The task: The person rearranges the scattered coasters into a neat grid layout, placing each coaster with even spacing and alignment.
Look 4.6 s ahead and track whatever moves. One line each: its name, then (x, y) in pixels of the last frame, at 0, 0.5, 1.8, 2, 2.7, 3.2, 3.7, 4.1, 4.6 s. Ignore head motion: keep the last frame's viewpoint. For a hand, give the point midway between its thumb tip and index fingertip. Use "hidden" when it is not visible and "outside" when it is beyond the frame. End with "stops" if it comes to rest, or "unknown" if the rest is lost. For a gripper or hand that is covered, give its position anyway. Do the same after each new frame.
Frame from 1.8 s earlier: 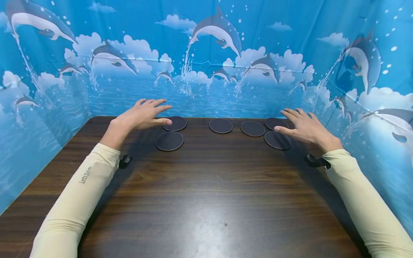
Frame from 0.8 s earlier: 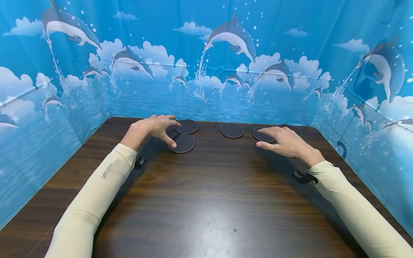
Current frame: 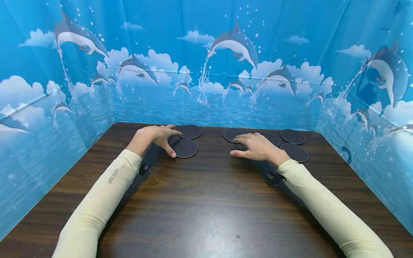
left hand: (174, 144) (173, 145) (170, 146) (170, 146) (173, 148) (174, 150) (172, 151) (174, 150) (181, 151)
right hand: (228, 147) (211, 147) (185, 149) (182, 148) (183, 149) (183, 150) (182, 149) (184, 150) (191, 152)

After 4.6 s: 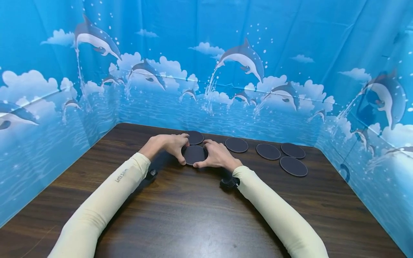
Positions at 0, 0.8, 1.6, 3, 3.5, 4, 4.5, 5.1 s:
round black coaster: (195, 155) (211, 159) (221, 163) stops
left hand: (184, 155) (199, 159) (209, 162) (209, 163) (204, 151) (193, 141) (183, 137) (182, 138)
right hand: (194, 157) (209, 160) (220, 164) (220, 164) (219, 148) (213, 142) (201, 141) (196, 142)

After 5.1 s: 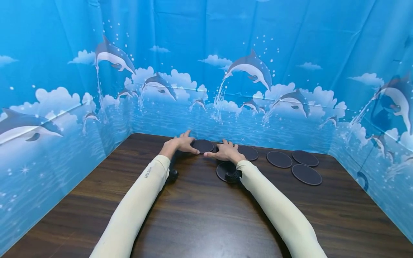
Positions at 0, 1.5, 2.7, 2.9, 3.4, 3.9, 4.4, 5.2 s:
round black coaster: (203, 146) (207, 145) (236, 154) (242, 156) (256, 164) (260, 171) (257, 172) (255, 174)
left hand: (192, 145) (195, 147) (223, 156) (229, 159) (241, 168) (246, 174) (245, 174) (242, 174)
right hand: (206, 149) (209, 149) (238, 160) (245, 162) (259, 171) (264, 177) (261, 177) (258, 179)

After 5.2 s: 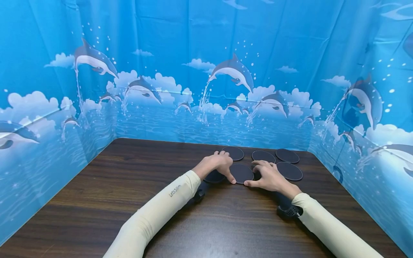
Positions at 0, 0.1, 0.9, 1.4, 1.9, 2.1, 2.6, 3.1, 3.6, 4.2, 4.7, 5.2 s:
left hand: (228, 174) (228, 174) (217, 163) (218, 149) (216, 150) (216, 150) (218, 149) (217, 150) (219, 154) (218, 156) (219, 154) (224, 157)
right hand: (244, 178) (243, 178) (247, 169) (244, 161) (242, 156) (242, 155) (239, 153) (239, 153) (234, 155) (233, 157) (235, 156) (240, 157)

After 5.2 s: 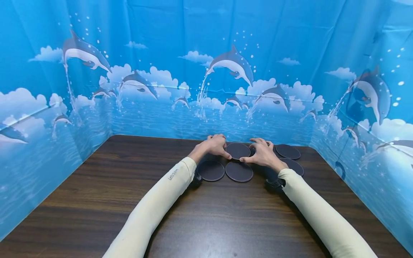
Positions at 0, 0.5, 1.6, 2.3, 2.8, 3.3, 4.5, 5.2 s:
round black coaster: (238, 151) (248, 155) (267, 170) stops
left hand: (223, 154) (232, 159) (250, 173) stops
right hand: (240, 154) (251, 159) (270, 174) stops

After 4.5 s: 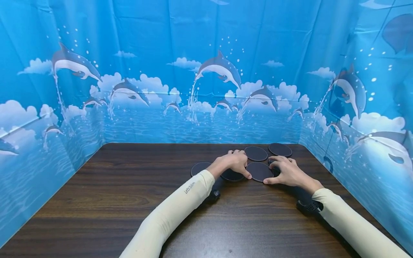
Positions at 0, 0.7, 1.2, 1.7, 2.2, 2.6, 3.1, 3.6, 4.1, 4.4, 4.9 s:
round black coaster: (256, 154) (256, 154) (256, 154) (256, 154) (256, 154) (256, 154) (257, 152) (256, 151) (253, 150) (252, 150) (247, 153)
left hand: (242, 174) (242, 174) (242, 171) (241, 154) (240, 150) (243, 149) (242, 151) (243, 153) (238, 152) (237, 152) (231, 155)
right hand: (261, 175) (261, 175) (262, 169) (269, 157) (264, 152) (261, 153) (259, 154) (257, 154) (254, 153) (254, 153) (249, 156)

